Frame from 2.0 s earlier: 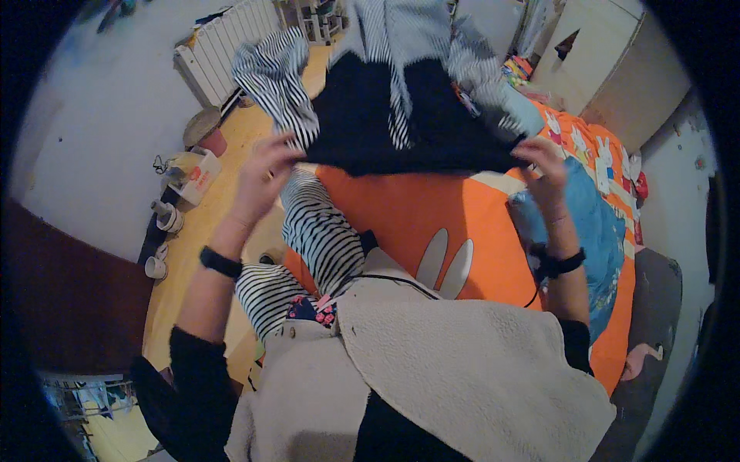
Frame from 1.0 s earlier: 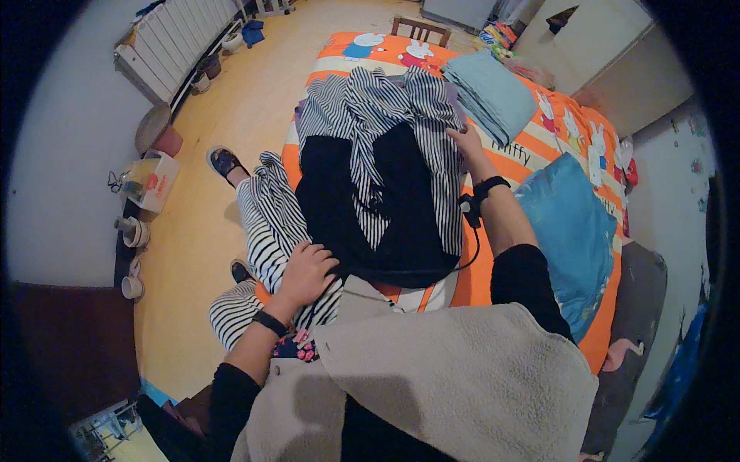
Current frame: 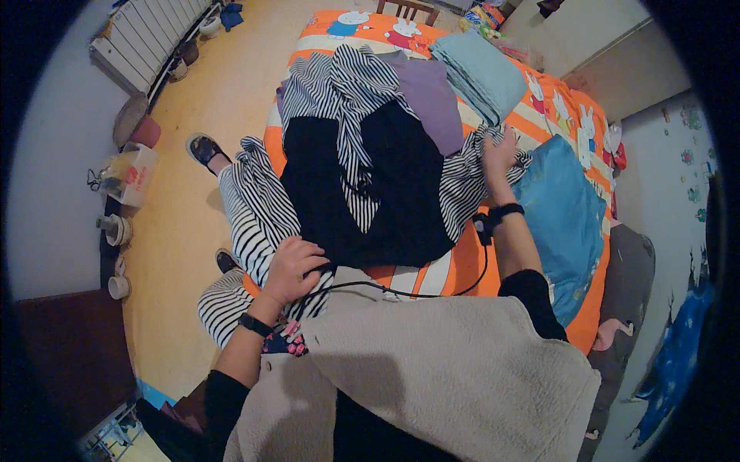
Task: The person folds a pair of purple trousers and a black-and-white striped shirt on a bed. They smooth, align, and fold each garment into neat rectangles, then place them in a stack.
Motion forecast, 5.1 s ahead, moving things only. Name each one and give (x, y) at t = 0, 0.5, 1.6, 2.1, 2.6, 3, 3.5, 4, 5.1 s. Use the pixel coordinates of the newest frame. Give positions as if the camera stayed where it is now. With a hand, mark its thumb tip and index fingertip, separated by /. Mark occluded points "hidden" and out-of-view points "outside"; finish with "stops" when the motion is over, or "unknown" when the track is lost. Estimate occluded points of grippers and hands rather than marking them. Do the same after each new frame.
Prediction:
black-and-white striped shirt with black vest panel: (362, 159) (358, 153) (369, 159) (369, 160) (367, 173) (362, 175) (364, 175) (366, 170) (357, 166)
left hand: (315, 272)/(323, 262) (319, 269)/(325, 258) (291, 255)/(297, 244) (253, 251)/(260, 241) (253, 275)/(260, 272) (256, 287)/(260, 282) (265, 261)/(271, 250) (297, 229)/(293, 211) (293, 226)/(291, 216)
right hand: (485, 135)/(500, 125) (408, 88)/(413, 85) (443, 253)/(435, 236) (453, 241)/(448, 230) (439, 273)/(435, 261) (444, 277)/(441, 268) (439, 217)/(434, 213) (442, 111)/(452, 109) (299, 119)/(306, 114)

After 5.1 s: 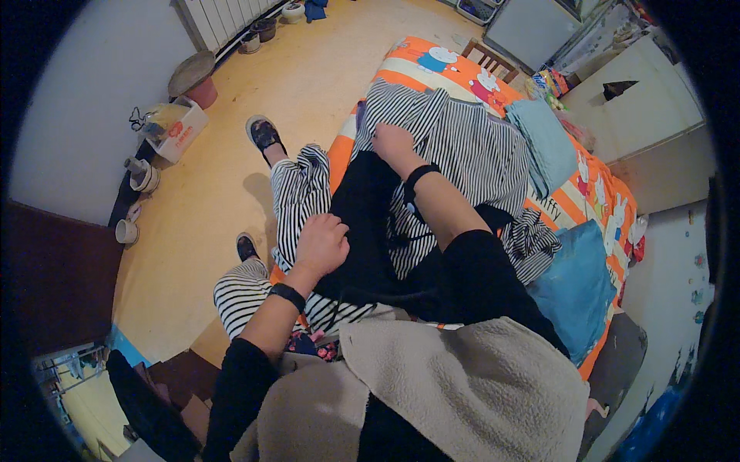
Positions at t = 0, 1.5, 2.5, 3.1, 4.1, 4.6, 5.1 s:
black-and-white striped shirt with black vest panel: (419, 202) (420, 208) (424, 218) (424, 223) (421, 214) (421, 215) (430, 221)
left hand: (344, 240)/(344, 230) (328, 226)/(333, 223) (308, 294)/(325, 285) (305, 280)/(309, 278) (401, 311)/(410, 286) (407, 331)/(415, 323) (402, 338)/(410, 336)
right hand: (374, 138)/(381, 136) (482, 246)/(490, 247) (450, 316)/(452, 296) (465, 323)/(465, 319) (524, 262)/(523, 266) (549, 272)/(545, 270) (522, 209)/(529, 201)

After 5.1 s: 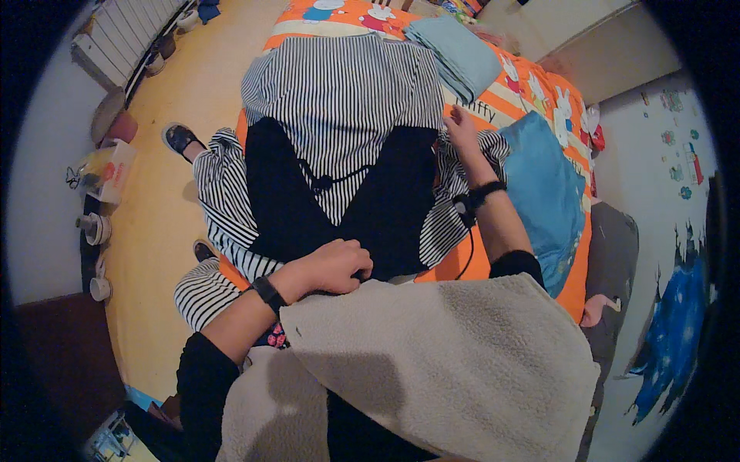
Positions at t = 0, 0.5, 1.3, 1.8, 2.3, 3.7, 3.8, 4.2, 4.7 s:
black-and-white striped shirt with black vest panel: (341, 152) (341, 153) (341, 154) (341, 151) (322, 150) (329, 163) (326, 162) (318, 165) (318, 157)
left hand: (355, 282)/(364, 277) (372, 277)/(376, 267) (384, 285)/(386, 270) (379, 275)/(388, 270) (361, 272)/(379, 261) (362, 284)/(366, 277) (360, 289)/(364, 281) (341, 290)/(344, 279) (336, 282)/(337, 273)
right hand: (448, 118)/(455, 109) (432, 123)/(435, 130) (434, 111)/(430, 119) (433, 89)/(441, 92) (355, 119)/(358, 95) (511, 114)/(503, 115) (481, 82)/(475, 88) (342, 109)/(342, 103) (365, 101)/(374, 80)

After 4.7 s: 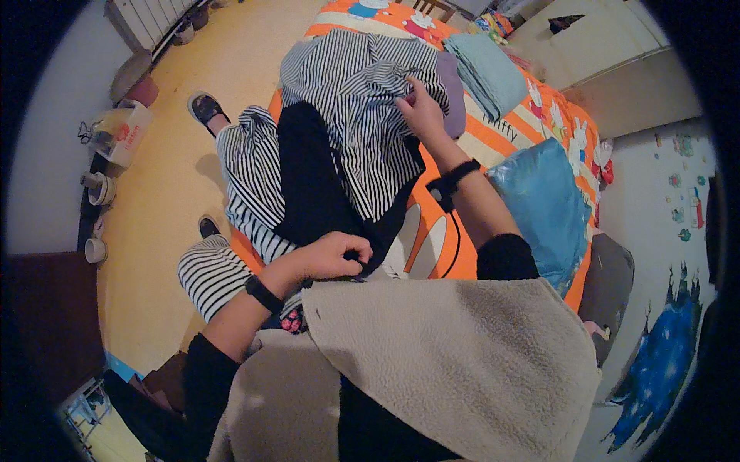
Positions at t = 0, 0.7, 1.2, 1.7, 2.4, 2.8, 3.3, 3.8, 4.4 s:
black-and-white striped shirt with black vest panel: (353, 148) (351, 144) (356, 148) (357, 147) (357, 152) (354, 152) (355, 150) (353, 151) (356, 131)
left hand: (357, 272)/(358, 264) (355, 235)/(360, 222) (281, 89)/(289, 80) (149, 111)/(173, 80) (204, 195)/(220, 170) (256, 207)/(268, 185) (263, 210)/(273, 187) (221, 190)/(232, 160) (259, 156)/(264, 146)
right hand: (402, 102)/(413, 84) (413, 83)/(413, 81) (423, 104)/(415, 94) (397, 162)/(394, 145) (393, 154)/(389, 138) (385, 147)/(379, 128) (369, 139)/(363, 124) (419, 127)/(420, 126) (422, 65)/(424, 57)

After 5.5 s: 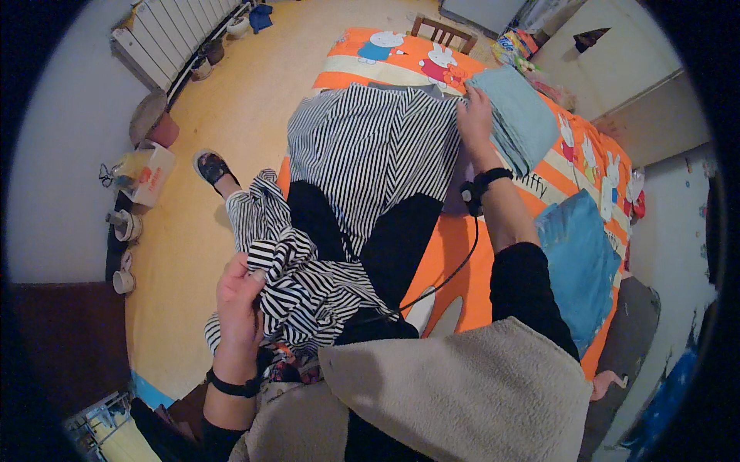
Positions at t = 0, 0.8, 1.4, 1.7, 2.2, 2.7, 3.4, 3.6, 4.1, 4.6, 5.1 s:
black-and-white striped shirt with black vest panel: (364, 214) (373, 281) (368, 228) (367, 222) (362, 220) (356, 225) (354, 208) (355, 202) (350, 202) (365, 208) (370, 215)
left hand: (261, 271)/(266, 256) (261, 279)/(267, 231) (349, 321)/(356, 302) (349, 325)/(355, 310) (252, 248)/(248, 241) (251, 272)/(245, 280) (311, 281)/(303, 279) (311, 277)/(299, 276) (289, 267)/(287, 262) (306, 297)/(309, 289) (316, 285)/(314, 282)
right hand: (458, 104)/(466, 89) (361, 310)/(335, 232) (465, 119)/(461, 109) (447, 156)/(465, 136) (403, 177)/(408, 154) (302, 240)/(292, 222) (296, 144)/(291, 142) (302, 143)/(295, 143) (309, 127)/(309, 126) (372, 127)/(367, 124) (367, 127)/(373, 120)

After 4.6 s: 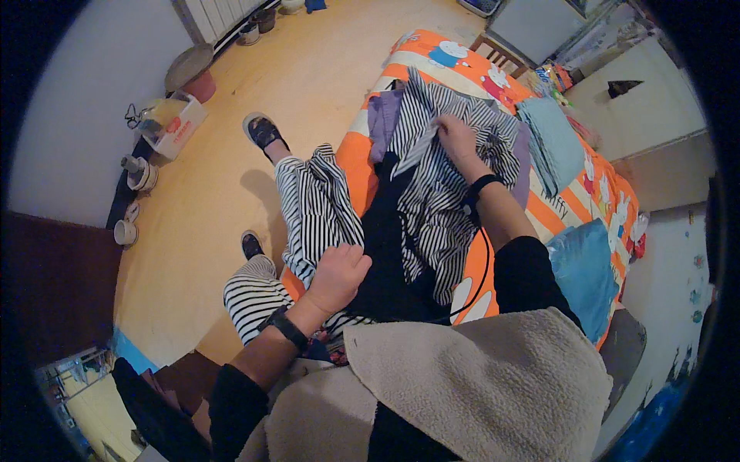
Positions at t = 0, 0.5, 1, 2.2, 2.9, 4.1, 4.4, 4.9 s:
black-and-white striped shirt with black vest panel: (428, 194) (426, 203) (421, 206) (421, 208) (429, 218) (484, 290) (454, 269) (446, 206)
left hand: (360, 269)/(366, 260) (367, 259)/(367, 256) (355, 253)/(354, 237) (376, 288)/(381, 273) (366, 305)/(380, 298) (399, 303)/(409, 291) (393, 267)/(401, 260) (377, 202)/(373, 212)
right hand: (438, 123)/(434, 120) (430, 123)/(435, 119) (425, 143)/(426, 121) (452, 157)/(445, 145) (469, 162)/(479, 149) (548, 311)/(537, 301) (510, 274)/(499, 270) (505, 226)/(503, 220)

